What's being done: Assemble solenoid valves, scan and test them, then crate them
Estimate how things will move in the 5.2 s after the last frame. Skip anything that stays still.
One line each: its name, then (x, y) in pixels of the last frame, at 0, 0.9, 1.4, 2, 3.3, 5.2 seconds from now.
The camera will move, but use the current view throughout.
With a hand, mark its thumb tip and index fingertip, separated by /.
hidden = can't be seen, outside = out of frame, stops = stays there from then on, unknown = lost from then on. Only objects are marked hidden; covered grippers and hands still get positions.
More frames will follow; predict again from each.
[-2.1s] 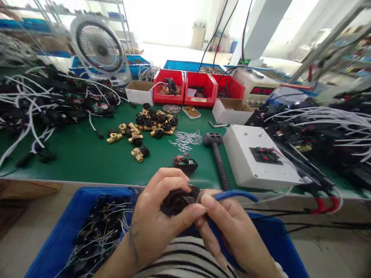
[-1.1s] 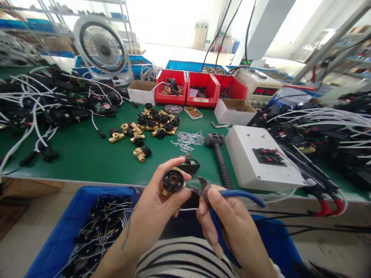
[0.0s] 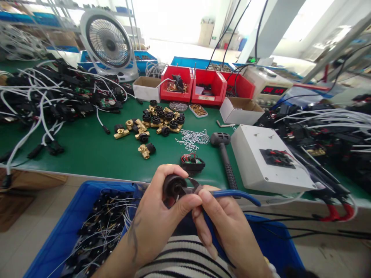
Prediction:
blue-handled cutting pliers: (212, 202) (121, 152) (127, 153) stops
brass valve body with black collar: (174, 188) (115, 176) (191, 202) (224, 209) (207, 200) (232, 209)
black actuator with circuit board and white cable: (192, 164) (192, 164) (192, 164) (190, 160) (196, 165) (215, 167)
left hand: (193, 190)/(183, 179) (136, 174)/(125, 149) (198, 183)/(209, 196) (197, 161)/(190, 154) (189, 173)/(192, 140) (228, 210)/(211, 160)
right hand: (199, 186)/(194, 215) (120, 149)/(125, 162) (195, 222)/(187, 186) (225, 232)/(225, 195) (208, 207)/(206, 181) (256, 155)/(214, 143)

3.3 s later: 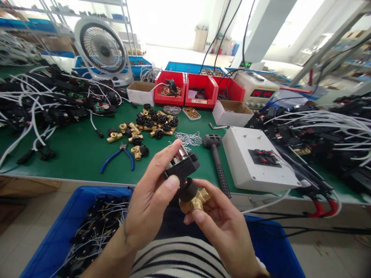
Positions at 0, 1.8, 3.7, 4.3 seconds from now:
brass valve body with black collar: (193, 199) (213, 206) (176, 182) (189, 190)
black actuator with circuit board and white cable: (181, 165) (200, 167) (171, 164) (182, 170)
left hand: (175, 173)/(177, 142) (213, 208)/(194, 160) (175, 184)/(164, 159) (189, 191)/(175, 159)
right hand: (194, 206)/(193, 181) (234, 155)/(199, 144) unknown

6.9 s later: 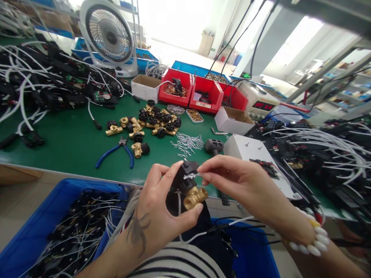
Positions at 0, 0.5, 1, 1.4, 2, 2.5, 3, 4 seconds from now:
brass valve body with black collar: (194, 196) (195, 199) (190, 191) (190, 186) (192, 192) stops
dark rubber mallet: (215, 151) (215, 151) (215, 151) (232, 146) (223, 179) (317, 158) (220, 184) (219, 186)
left hand: (193, 197)/(184, 161) (193, 201)/(186, 164) (190, 193)/(183, 163) (190, 188)/(181, 159) (192, 194)/(187, 163) stops
right hand: (201, 174)/(197, 172) (207, 174)/(195, 178) (202, 167)/(206, 148) (233, 167)/(233, 154) (248, 194)/(263, 221) (289, 182)/(275, 215) (252, 195)/(264, 223) (251, 194)/(262, 222)

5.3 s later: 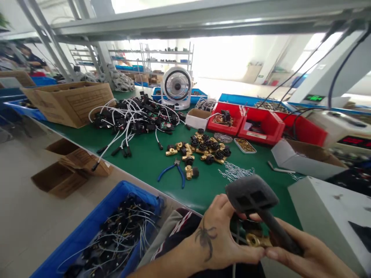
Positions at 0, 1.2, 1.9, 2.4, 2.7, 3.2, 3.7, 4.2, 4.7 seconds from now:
black actuator with circuit board and white cable: (242, 215) (250, 213) (250, 211) (243, 212) (241, 212) (250, 213) (241, 211) (250, 213) (242, 212)
dark rubber mallet: (267, 215) outside (363, 255) (312, 245) (294, 243) outside (291, 243) outside (292, 244)
left hand: (264, 256)/(254, 215) (258, 242)/(248, 202) (257, 241)/(248, 201) (258, 241)/(247, 201) (257, 241)/(247, 202) (257, 242)/(248, 202) (261, 241)/(249, 202) stops
right hand: (261, 249)/(248, 222) outside (357, 274)/outside (330, 275)/outside (322, 276)/outside outside (310, 269)/outside (361, 273)/outside (317, 266)/outside

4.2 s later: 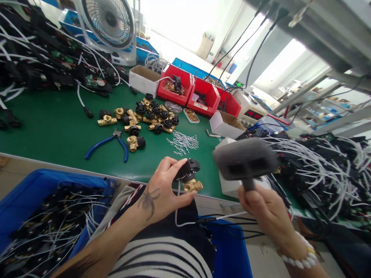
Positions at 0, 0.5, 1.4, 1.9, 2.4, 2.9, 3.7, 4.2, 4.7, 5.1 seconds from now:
brass valve body with black collar: (192, 185) (192, 186) (193, 185) (194, 188) (194, 187) (202, 196) (211, 200) (205, 208) (209, 217) (210, 223)
black actuator with circuit board and white cable: (188, 168) (182, 169) (190, 168) (186, 169) (188, 170) (198, 172) (208, 172) (198, 178) (203, 182) (204, 184)
dark rubber mallet: (248, 178) (212, 182) (240, 149) (218, 181) (232, 150) (208, 155) stops
small metal retaining clip: (190, 177) (190, 176) (191, 176) (191, 177) (191, 177) (199, 185) (208, 186) (199, 193) (203, 200) (201, 204)
left hand: (192, 187)/(188, 160) (192, 187)/(190, 160) (192, 189)/(183, 178) (192, 189)/(184, 180) (192, 189)/(183, 174) (202, 198)/(197, 181) (199, 178)/(192, 157) (200, 172)/(200, 179) (201, 175)/(201, 182) (199, 175)/(200, 179)
right hand: (242, 187)/(244, 206) (223, 190)/(234, 206) (236, 166)/(226, 171) (234, 191)/(243, 209) (224, 171)/(226, 160) (211, 183)/(207, 158) (215, 184)/(212, 164) (235, 143)/(237, 143) (240, 134)/(240, 149) (237, 139)/(238, 147)

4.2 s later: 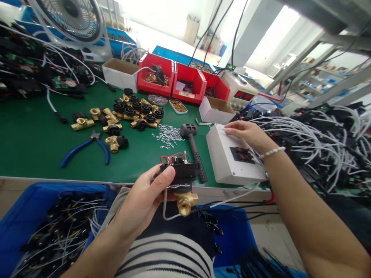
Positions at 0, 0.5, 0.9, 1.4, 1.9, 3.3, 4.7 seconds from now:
brass valve body with black collar: (186, 201) (188, 211) (187, 217) (182, 226) (192, 212) (169, 213) (184, 198)
black actuator with circuit board and white cable: (179, 171) (181, 174) (181, 176) (180, 181) (182, 177) (171, 179) (174, 169)
small metal retaining clip: (180, 186) (182, 194) (178, 198) (165, 205) (181, 199) hidden hidden
left hand: (176, 164)/(183, 172) (174, 168)/(182, 175) (170, 168)/(180, 171) (162, 171)/(179, 175) (175, 169)/(182, 160) (166, 172)/(183, 175) (176, 171)/(166, 155)
right hand: (224, 128)/(226, 128) (227, 118)/(230, 134) (226, 123)/(228, 133) (226, 125)/(229, 134) (226, 128)/(229, 131) (226, 129)/(229, 131) (221, 126)/(227, 130)

